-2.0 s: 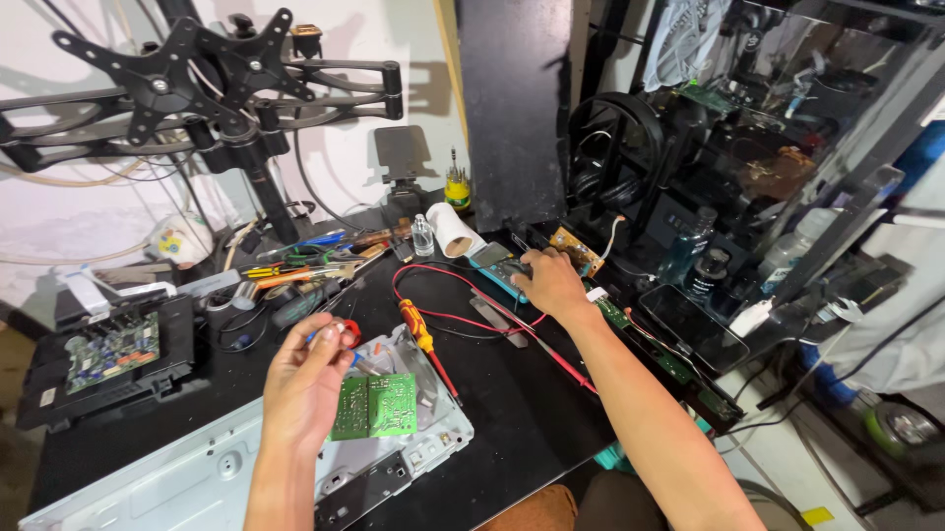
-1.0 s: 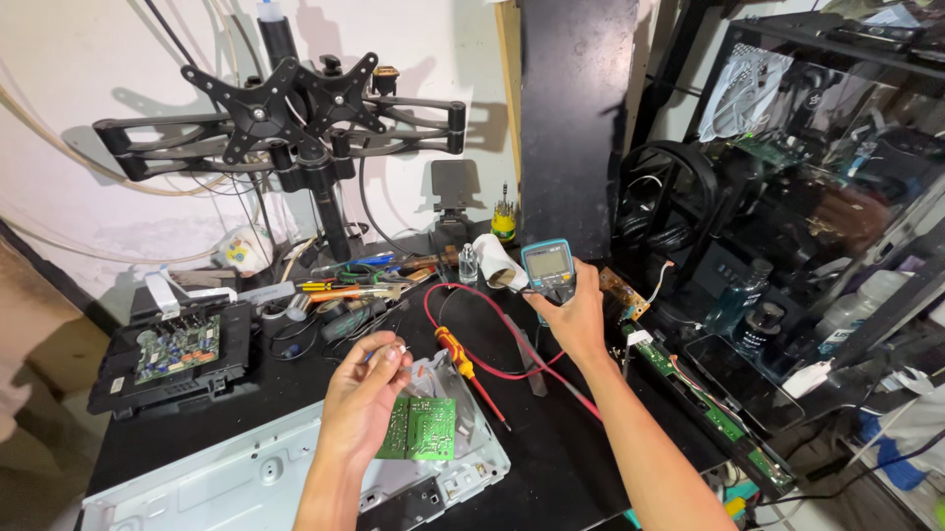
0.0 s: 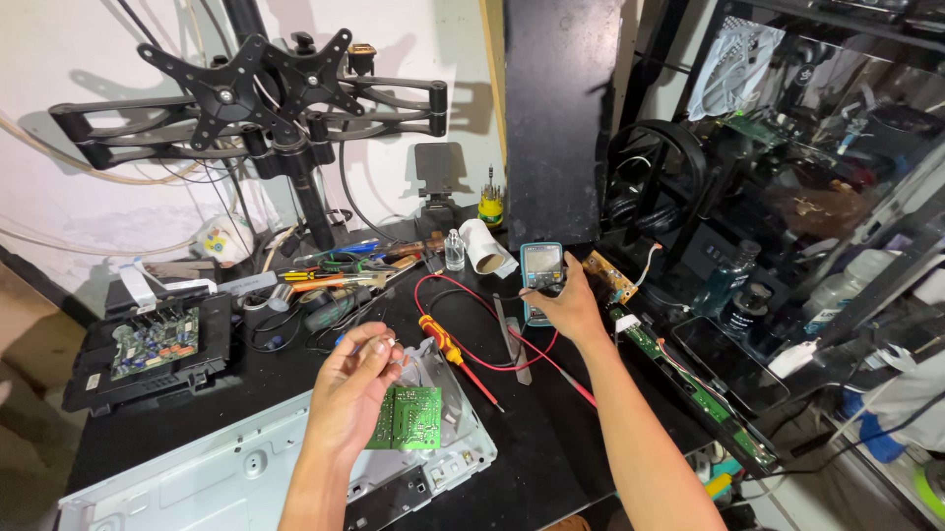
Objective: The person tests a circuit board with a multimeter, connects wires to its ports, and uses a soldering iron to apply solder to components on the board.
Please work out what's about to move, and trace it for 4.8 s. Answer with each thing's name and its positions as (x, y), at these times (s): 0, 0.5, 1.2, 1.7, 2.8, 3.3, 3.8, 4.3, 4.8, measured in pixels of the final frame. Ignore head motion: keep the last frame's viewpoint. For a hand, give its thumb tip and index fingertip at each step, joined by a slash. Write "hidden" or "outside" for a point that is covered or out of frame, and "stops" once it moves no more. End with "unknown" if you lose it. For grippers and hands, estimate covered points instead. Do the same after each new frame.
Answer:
right hand: (524, 296)/(569, 251) (539, 292)/(556, 276) stops

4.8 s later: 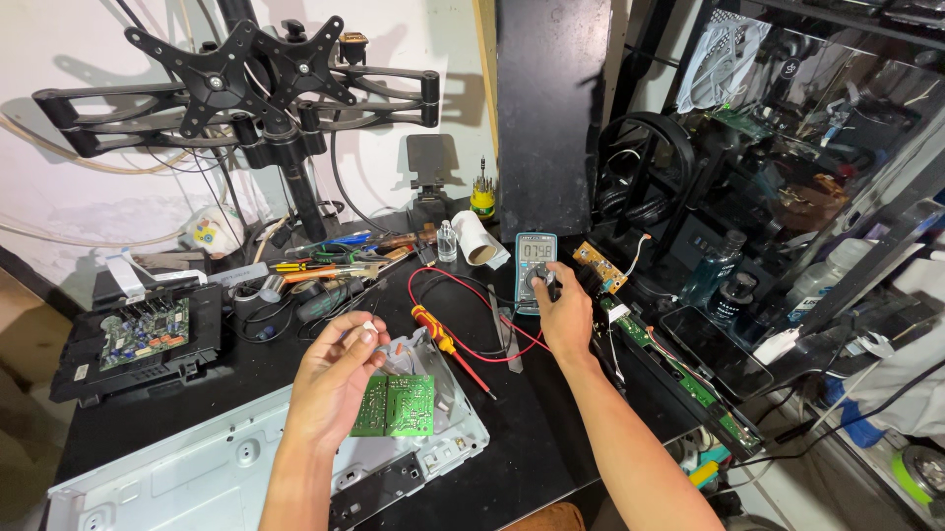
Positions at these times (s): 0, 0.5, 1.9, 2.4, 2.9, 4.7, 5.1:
right hand: (533, 281)/(551, 262) (533, 279)/(550, 262) (552, 265)/(555, 258) (551, 266)/(552, 258) (551, 266)/(553, 258) (552, 266)/(555, 259) (570, 276)/(567, 265)

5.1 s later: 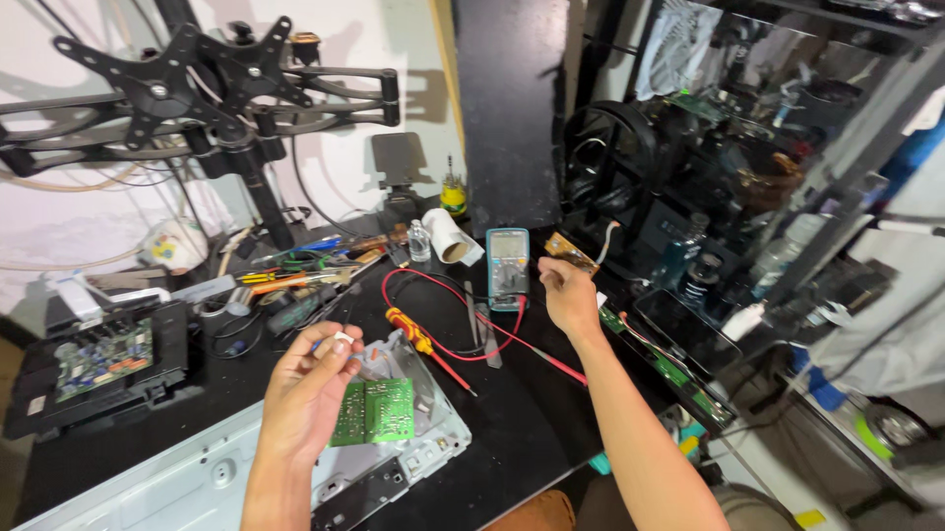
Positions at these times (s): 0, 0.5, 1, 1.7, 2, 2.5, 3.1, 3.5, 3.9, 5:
small white component: (344, 338) (380, 341) (384, 349) (388, 350) (400, 363) (403, 364) (407, 362) (405, 363) (402, 362) (332, 343)
red test probe: (563, 367) (563, 367) (563, 367) (492, 376) (418, 348) (402, 340) (406, 339) (406, 339) (403, 341) (348, 316)
black test probe: hidden hidden (541, 356) (510, 383) (429, 364) (420, 334) (425, 335) (425, 337) (422, 338) (366, 336)
left hand: (339, 348)/(338, 332) (375, 351)/(376, 333) (381, 356)/(385, 338) (388, 359)/(398, 338) (402, 363)/(413, 358) (407, 369)/(420, 365) (407, 367)/(422, 364) (406, 366)/(421, 364) (405, 366)/(420, 362) (337, 349)/(346, 338)
right hand: (548, 274)/(544, 263) (582, 345)/(584, 334) (551, 373)/(551, 360) (484, 346)/(482, 351) (420, 317)/(422, 313) (488, 291)/(488, 287) (496, 316)/(493, 309) (499, 316)/(500, 312) (500, 318)/(497, 309) (374, 307)/(360, 308)

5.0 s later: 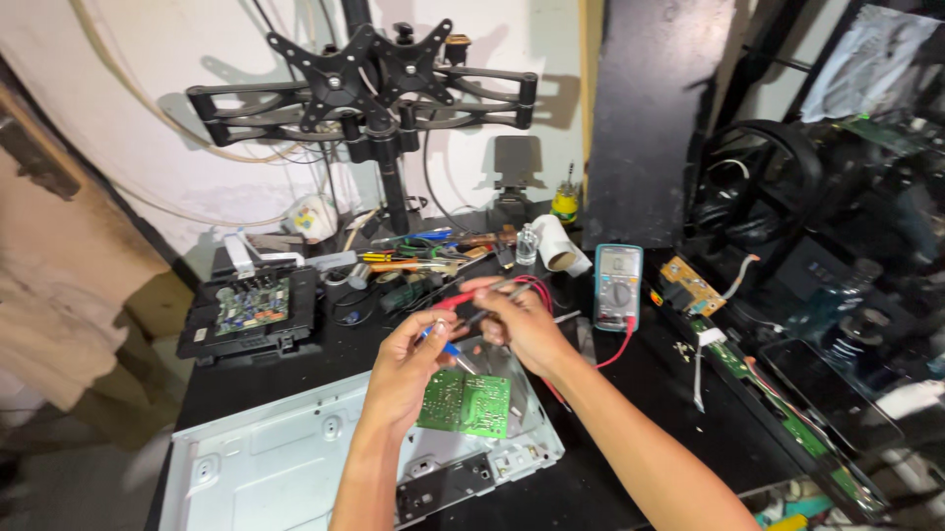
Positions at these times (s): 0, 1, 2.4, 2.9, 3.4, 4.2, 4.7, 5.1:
small white component: (440, 323) (452, 322) (447, 319) (452, 323) (453, 323) (457, 316) stops
red test probe: (461, 299) (516, 300) (506, 311) (504, 317) (501, 318) (506, 312) stops
black test probe: (471, 322) (511, 315) (499, 325) (497, 332) (494, 330) (500, 324) stops
right hand: (483, 295)/(468, 293) (499, 303)/(491, 292) (495, 318)/(483, 301) (488, 324)/(475, 313) (491, 323)/(475, 310) (496, 316)/(476, 302) stops

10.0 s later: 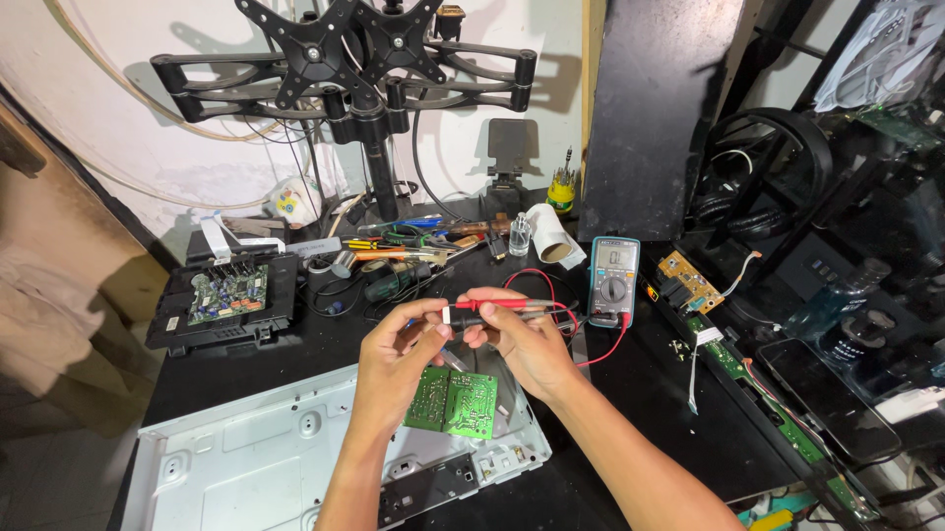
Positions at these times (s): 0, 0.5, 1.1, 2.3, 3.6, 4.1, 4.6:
small white component: (446, 314) (442, 314) (448, 315) (448, 313) (426, 304) (443, 306) (440, 306)
black test probe: (492, 320) (488, 321) (499, 319) (495, 320) (471, 331) (490, 322) (489, 323)
left hand: (446, 332)/(445, 307) (442, 329)/(442, 305) (447, 330)/(447, 305) (443, 329)/(445, 303) (429, 316)/(427, 298) (442, 317)/(444, 298) (442, 318)/(441, 297)

